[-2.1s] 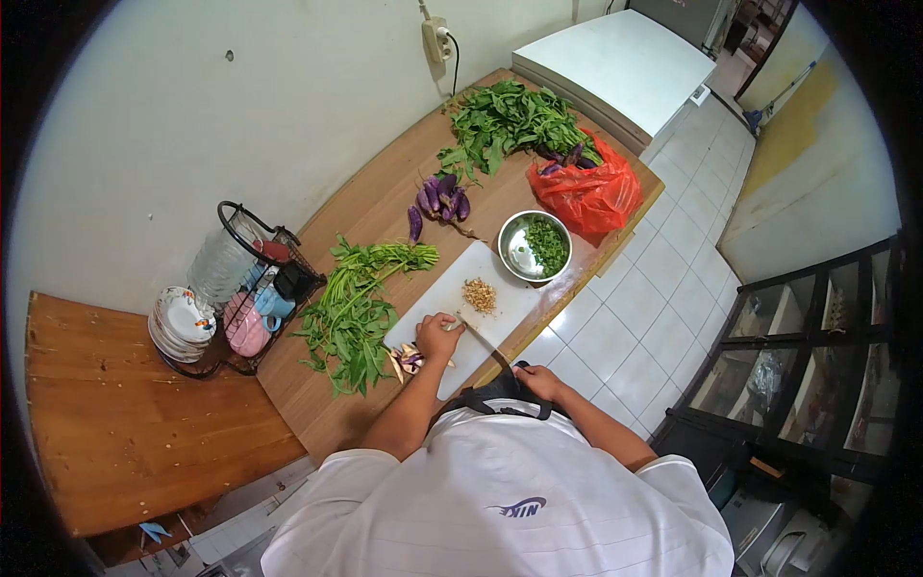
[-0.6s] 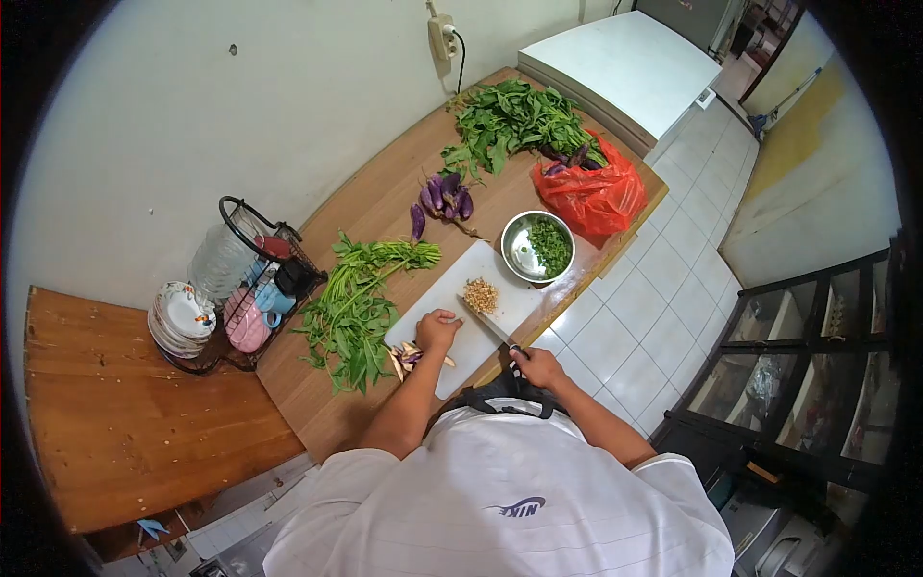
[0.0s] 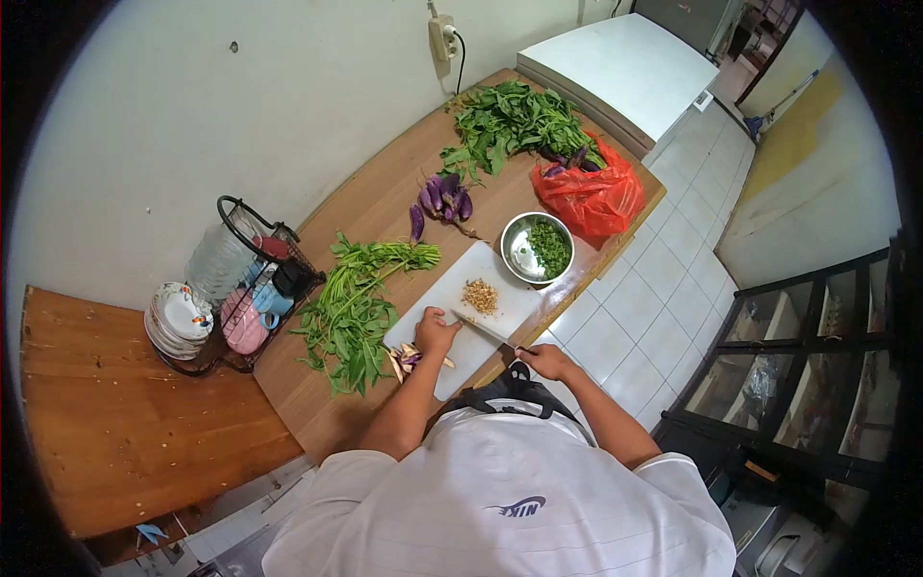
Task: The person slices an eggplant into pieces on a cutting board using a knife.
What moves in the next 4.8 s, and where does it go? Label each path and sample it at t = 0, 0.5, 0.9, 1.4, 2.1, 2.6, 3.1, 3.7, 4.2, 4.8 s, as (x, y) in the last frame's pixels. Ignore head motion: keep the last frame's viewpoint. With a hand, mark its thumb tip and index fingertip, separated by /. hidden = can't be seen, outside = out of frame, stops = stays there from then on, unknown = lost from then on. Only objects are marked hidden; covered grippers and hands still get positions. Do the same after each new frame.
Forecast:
kitchen knife with black handle: (495, 336) (495, 349) (495, 343) (495, 349) (495, 332) (509, 341) (508, 359) (496, 361) (477, 359) (478, 363)
small eggplant piece: (450, 319) (448, 319) (448, 318) (449, 321) (442, 330) (464, 306) (445, 303) (435, 314) (440, 332) (441, 333)
left hand: (461, 325)/(443, 316) (460, 325)/(442, 314) (460, 324)/(441, 313) (459, 328)/(443, 315) (460, 332)/(436, 321) (491, 318)/(455, 297) (451, 301)/(447, 302) (442, 312)/(438, 311) (446, 333)/(442, 333) (448, 334)/(443, 332)
right hand: (515, 351)/(526, 361) (517, 365)/(526, 379) (515, 362)/(527, 372) (519, 369)/(528, 383) (512, 355)/(521, 364) (518, 368)/(530, 373) (516, 389)/(527, 393) (508, 389)/(518, 400) (500, 383)/(510, 402) (497, 385)/(506, 400)

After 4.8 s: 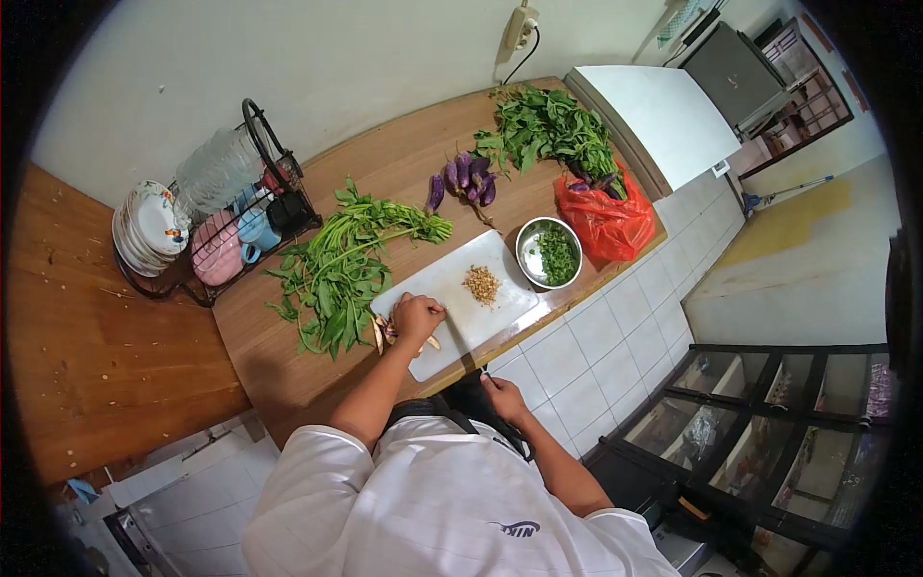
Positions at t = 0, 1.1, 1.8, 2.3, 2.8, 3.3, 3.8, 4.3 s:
right hand: (482, 377)/(485, 393) (478, 379)/(484, 388) (475, 371)/(481, 382) (476, 377)/(482, 393) (476, 379)/(482, 395) (471, 366)/(479, 375) (470, 365)/(478, 379) (479, 381)/(484, 398)

